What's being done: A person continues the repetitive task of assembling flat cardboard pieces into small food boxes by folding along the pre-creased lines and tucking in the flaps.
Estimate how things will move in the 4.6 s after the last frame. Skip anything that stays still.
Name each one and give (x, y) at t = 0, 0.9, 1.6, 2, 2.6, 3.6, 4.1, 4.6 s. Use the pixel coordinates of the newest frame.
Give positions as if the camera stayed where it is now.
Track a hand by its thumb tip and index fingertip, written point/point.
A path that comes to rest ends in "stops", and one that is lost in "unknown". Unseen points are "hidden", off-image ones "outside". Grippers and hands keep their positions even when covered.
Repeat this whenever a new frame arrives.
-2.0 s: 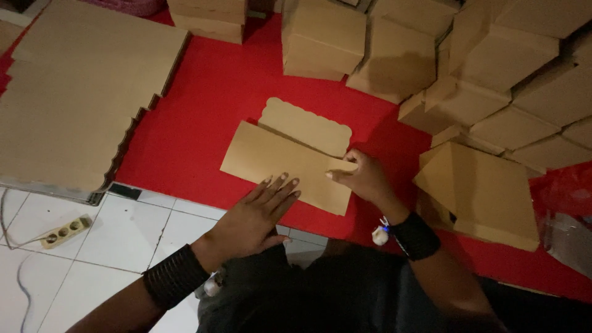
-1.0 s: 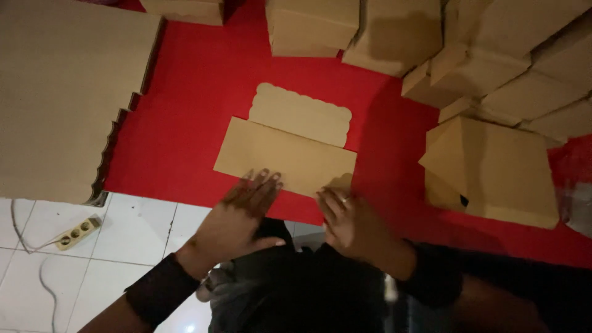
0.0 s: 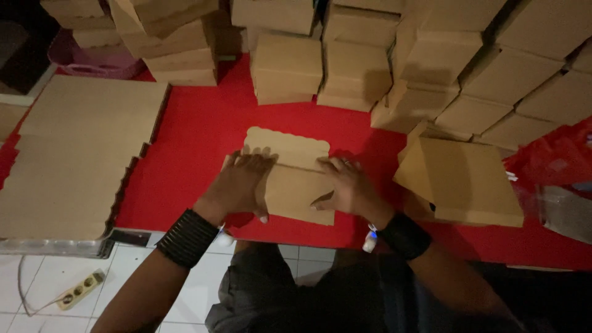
scalloped brown cardboard box blank: (289, 176) (275, 185) (277, 186) (279, 196) (270, 213) (276, 216) (273, 213) (279, 212)
left hand: (265, 226)/(271, 160) (279, 228)/(266, 200) (276, 229)/(273, 191) (276, 228)/(274, 190) (282, 226)/(266, 205) (271, 212)/(268, 205) (288, 214)/(287, 182) (270, 203)/(259, 172)
right hand: (315, 211)/(316, 163) (313, 209)/(322, 183) (310, 175)/(316, 159) (303, 189)/(314, 182) (314, 187)/(297, 187) (320, 204)/(300, 194) (311, 205)/(298, 193) (331, 210)/(317, 190)

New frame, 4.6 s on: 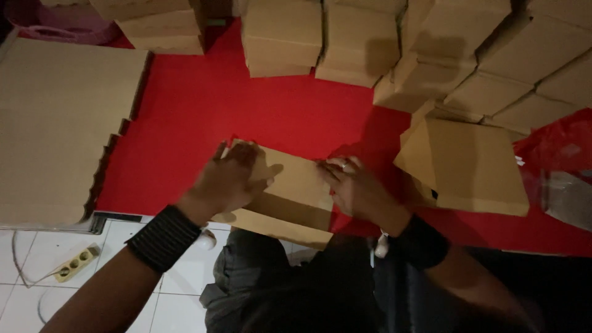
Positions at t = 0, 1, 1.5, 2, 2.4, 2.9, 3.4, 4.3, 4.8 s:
scalloped brown cardboard box blank: (278, 192) (284, 194) (282, 195) (271, 178) (259, 170) (263, 155) (276, 132) (281, 136) (281, 137)
left hand: (268, 183)/(256, 150) (241, 204)/(244, 195) (234, 224)/(209, 198) (209, 156)/(205, 142) (261, 240)/(249, 163) (251, 211)/(241, 133) (262, 186)/(265, 153) (274, 209)/(267, 198) (301, 248)/(298, 215)
right hand: (332, 192)/(317, 171) (306, 221)/(306, 193) (305, 203)/(305, 147) (300, 197)/(312, 153) (291, 209)/(269, 146) (282, 184)/(278, 132) (300, 172)/(304, 166) (303, 212)/(309, 200) (301, 230)/(296, 212)

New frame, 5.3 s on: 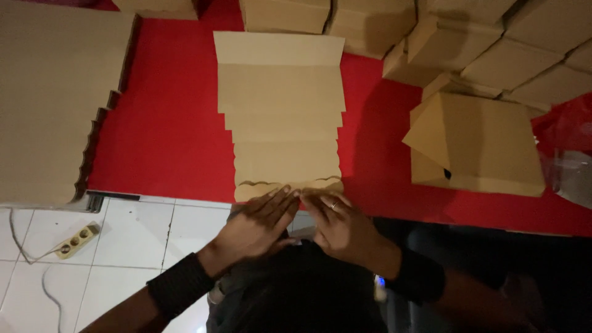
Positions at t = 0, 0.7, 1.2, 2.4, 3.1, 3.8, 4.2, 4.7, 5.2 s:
scalloped brown cardboard box blank: (283, 116) (286, 110) (282, 120) (269, 144) (267, 145) (273, 139) (265, 140) (259, 137) (268, 136)
left hand: (300, 241)/(298, 201) (267, 221)/(262, 190) (267, 206)/(259, 202) (205, 210)/(203, 173) (201, 203)/(204, 195) (209, 175)/(184, 144) (252, 219)/(240, 179) (256, 219)/(242, 178) (244, 211)/(230, 177)
right hand: (318, 224)/(297, 194) (347, 216)/(331, 188) (318, 220)/(314, 186) (375, 171)/(356, 164) (269, 213)/(260, 186) (263, 169)/(269, 159) (259, 167)/(260, 145) (265, 196)/(252, 183) (286, 202)/(278, 180)

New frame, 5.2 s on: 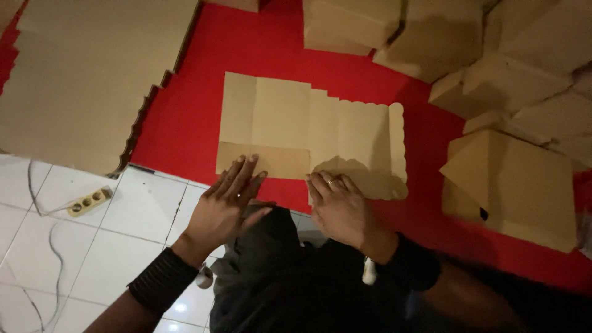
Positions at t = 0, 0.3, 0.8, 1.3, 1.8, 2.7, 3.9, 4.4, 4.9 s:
scalloped brown cardboard box blank: (310, 139) (313, 141) (310, 141) (315, 145) (323, 149) (304, 146) (319, 128) (318, 131) (316, 135)
left hand: (272, 209)/(266, 173) (250, 209)/(243, 170) (275, 220)/(263, 177) (305, 223)/(301, 179) (326, 198)/(315, 193) (316, 228)/(331, 189) (324, 210)/(317, 182) (314, 193)/(304, 178) (341, 215)/(339, 194)
right hand: (313, 207)/(309, 184) (317, 210)/(310, 186) (316, 208)/(310, 186) (327, 225)/(327, 188) (336, 205)/(342, 201) outside/(572, 83) (340, 203)/(324, 193) (346, 210)/(326, 186) (354, 221)/(353, 206)

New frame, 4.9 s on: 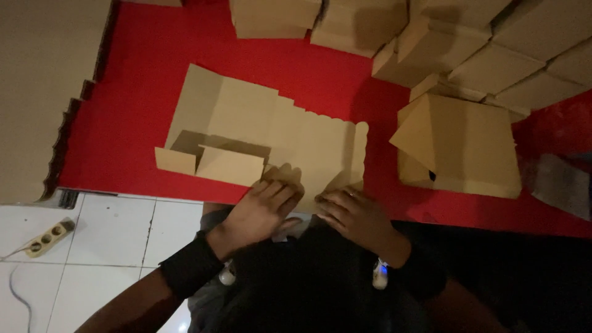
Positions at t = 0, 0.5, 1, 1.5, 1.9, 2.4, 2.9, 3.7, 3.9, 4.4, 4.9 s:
scalloped brown cardboard box blank: (266, 141) (250, 141) (248, 137) (248, 136) (249, 137) (247, 133) (248, 125) (245, 123) (244, 123) (238, 147) (261, 172)
left hand: (303, 216)/(298, 196) (288, 201)/(282, 192) (297, 177)/(295, 165) (309, 210)/(298, 190) (301, 216)/(288, 194) (310, 215)/(303, 187) (322, 230)/(321, 200) (309, 218)/(300, 192) (296, 203)/(293, 177) (277, 239)/(264, 213) (282, 262)/(297, 251)
right hand: (321, 218)/(317, 203) (328, 208)/(330, 196) (324, 188)/(327, 171) (325, 208)/(322, 198) (330, 210)/(326, 192) (337, 217)/(340, 200) (335, 190)/(337, 179) (332, 213)/(335, 199) (340, 211)/(342, 198) (326, 156)/(307, 146) (316, 219)/(316, 193)

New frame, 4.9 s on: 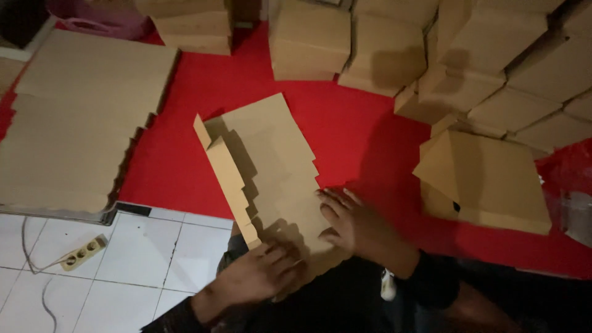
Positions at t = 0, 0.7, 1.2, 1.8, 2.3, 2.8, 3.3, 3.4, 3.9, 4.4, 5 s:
scalloped brown cardboard box blank: (273, 190) (336, 156) (333, 179) (328, 194) stops
left hand: (288, 276)/(302, 266) (277, 231)/(269, 190) (260, 237)/(257, 199) (247, 211)/(243, 206) (286, 243)/(281, 215) (287, 237)/(286, 201) (278, 229)/(268, 196) (264, 226)/(254, 200) (248, 195)/(245, 188) (255, 211)/(249, 199) (256, 215)/(232, 196)
right hand: (322, 236)/(323, 211) (313, 195)/(329, 176) (295, 245)/(295, 194) (289, 209)/(295, 208) (294, 202)/(292, 197) (291, 223)/(290, 209) (303, 228)/(306, 217) (303, 228)/(305, 217) (304, 229)/(302, 217) (307, 227)/(304, 215) (318, 235)/(315, 211)

